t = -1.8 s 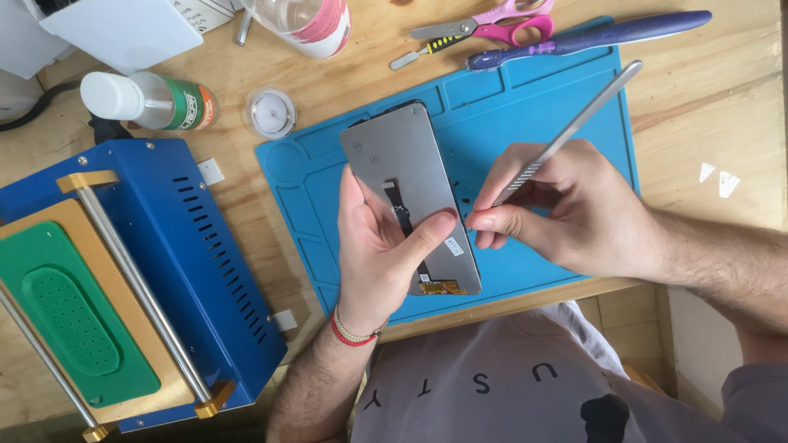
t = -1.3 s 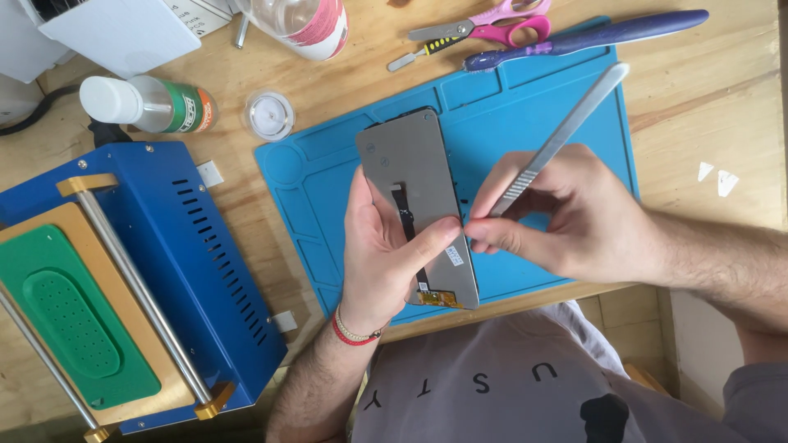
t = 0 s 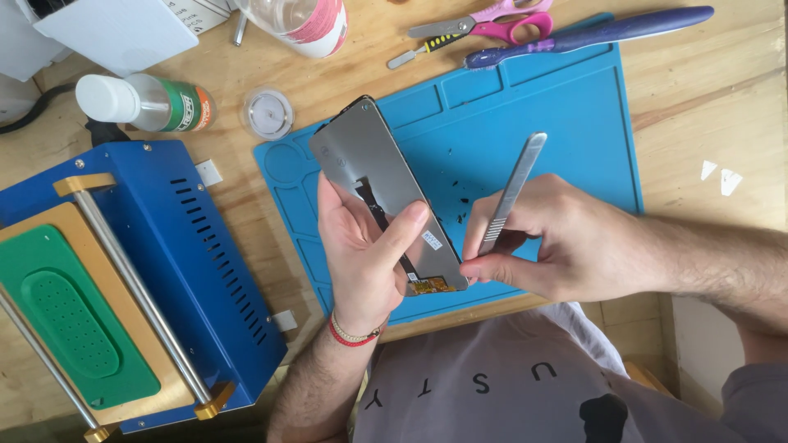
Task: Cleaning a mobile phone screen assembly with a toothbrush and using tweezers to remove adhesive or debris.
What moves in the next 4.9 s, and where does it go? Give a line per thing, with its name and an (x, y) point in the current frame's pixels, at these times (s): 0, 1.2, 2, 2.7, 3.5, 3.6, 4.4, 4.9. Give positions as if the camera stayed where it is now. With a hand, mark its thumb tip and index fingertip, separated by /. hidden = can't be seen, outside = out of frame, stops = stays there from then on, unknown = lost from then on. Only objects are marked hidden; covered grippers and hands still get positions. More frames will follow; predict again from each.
phone screen assembly: (389, 197) (382, 167) (382, 170) (380, 168) (403, 182) (403, 182) (412, 186) (405, 186)
metal scalpel: (505, 207) (580, 89) (572, 151) (529, 184) (580, 134) (587, 133) (593, 130) (578, 147)
left hand: (424, 203)/(374, 151) (440, 213)/(362, 144) (444, 220)/(364, 160) (445, 214)/(351, 149) (454, 218)/(394, 163) (454, 216)/(396, 162) (460, 223)/(404, 168) (456, 220)/(396, 176)
right hand: (466, 273)/(469, 265) (485, 189)/(524, 139) (480, 237)/(490, 208) (473, 248)/(472, 231) (484, 219)/(494, 188) (484, 212)/(495, 186) (487, 209)/(500, 183) (481, 225)/(490, 201)

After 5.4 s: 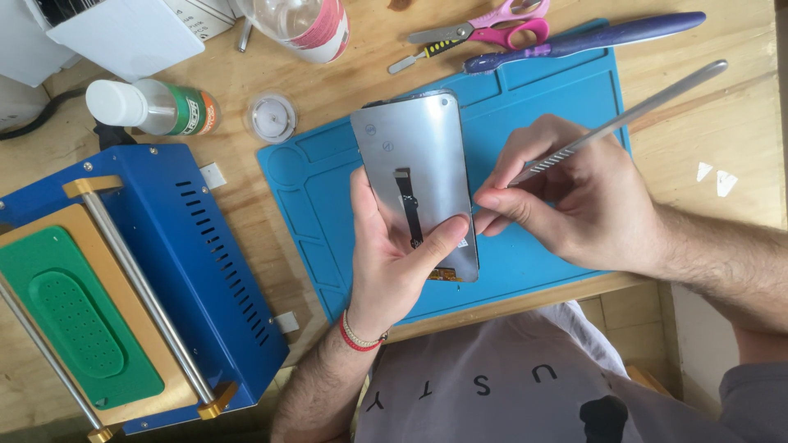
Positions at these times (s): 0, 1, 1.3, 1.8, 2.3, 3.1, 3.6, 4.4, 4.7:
phone screen assembly: (415, 187) (441, 200) (461, 199) (479, 201) (362, 166) (415, 196) (425, 199) stops
metal scalpel: (595, 135) (655, 68) outside (580, 148) (535, 222) (589, 128) (595, 121) (560, 120) (556, 115)
left hand: (463, 222)/(406, 179) (484, 238)/(434, 182) (495, 241)/(452, 187) (481, 231)/(464, 174) (410, 218)/(330, 147) (445, 214)/(405, 157) (458, 220)/(421, 169) stops
right hand: (488, 203)/(496, 185) (518, 134)/(542, 115) (623, 3)/(631, 19) (501, 148)/(500, 132) (455, 234)/(462, 232) (494, 193)/(518, 162) (494, 200)/(516, 172) (490, 208)/(500, 188) (490, 207)/(498, 187)

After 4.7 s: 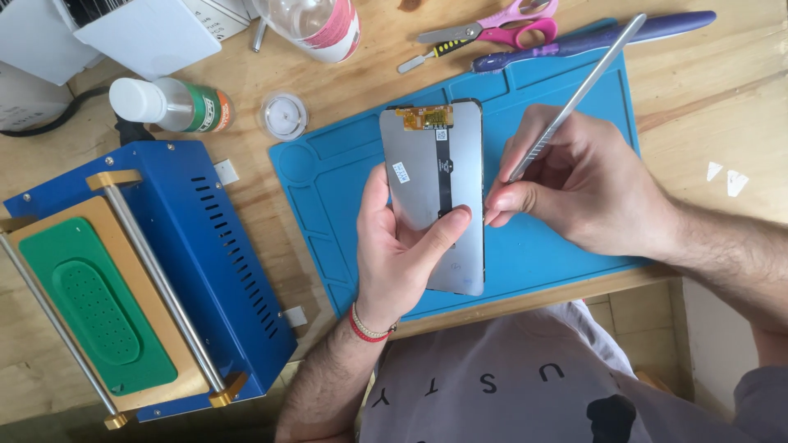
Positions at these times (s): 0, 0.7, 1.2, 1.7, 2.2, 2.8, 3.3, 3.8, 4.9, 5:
phone screen assembly: (435, 198) (428, 196) (412, 188) (396, 181) (407, 189) (428, 199) (428, 204) (405, 199) (439, 223) (438, 225)
metal scalpel: (563, 114) (576, 120) (537, 159) (503, 196) (569, 94) (549, 127) (577, 92) (570, 113) (604, 133) (591, 144)
left hand: (465, 214)/(430, 172) (460, 213)/(425, 175) (442, 204)/(404, 168) (426, 197)/(388, 159) (436, 203)/(400, 159) (491, 251)/(426, 172) (483, 260)/(428, 166) (451, 247)/(403, 163) (466, 223)/(446, 197) (460, 217)/(434, 189)
right hand: (497, 204)/(505, 185) (493, 202)/(505, 184) (472, 238)/(487, 227) (474, 271)/(487, 253) (510, 162)/(523, 154) (480, 207)/(497, 195) (509, 171)/(525, 158) (487, 217)/(519, 175) (497, 216)/(511, 191) (493, 222)/(506, 198)

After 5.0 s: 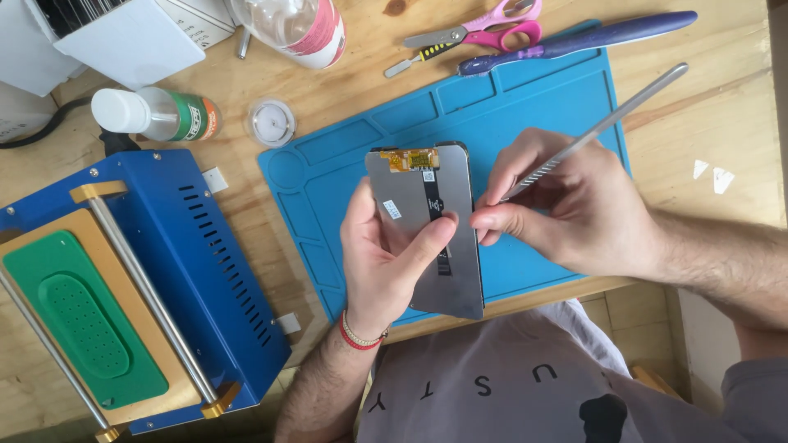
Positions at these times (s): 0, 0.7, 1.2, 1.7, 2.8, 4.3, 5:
phone screen assembly: (427, 229) (413, 222) (417, 226) (429, 232) (424, 229) (373, 214) (377, 217)
metal scalpel: (576, 145) (533, 152) (543, 138) (572, 109) (549, 125) (514, 160) (516, 177)
left hand: (449, 221)/(422, 193) (435, 213)/(395, 177) (440, 213)/(407, 180) (453, 220)/(422, 180) (447, 216)/(415, 178) (374, 197)/(335, 170) (385, 202)/(340, 176)
right hand: (481, 225)/(494, 201) (467, 233)/(480, 218) (470, 222)/(487, 204) (482, 192)/(505, 172) (471, 204)/(488, 192) (469, 246)/(476, 239) (457, 257)/(470, 245)

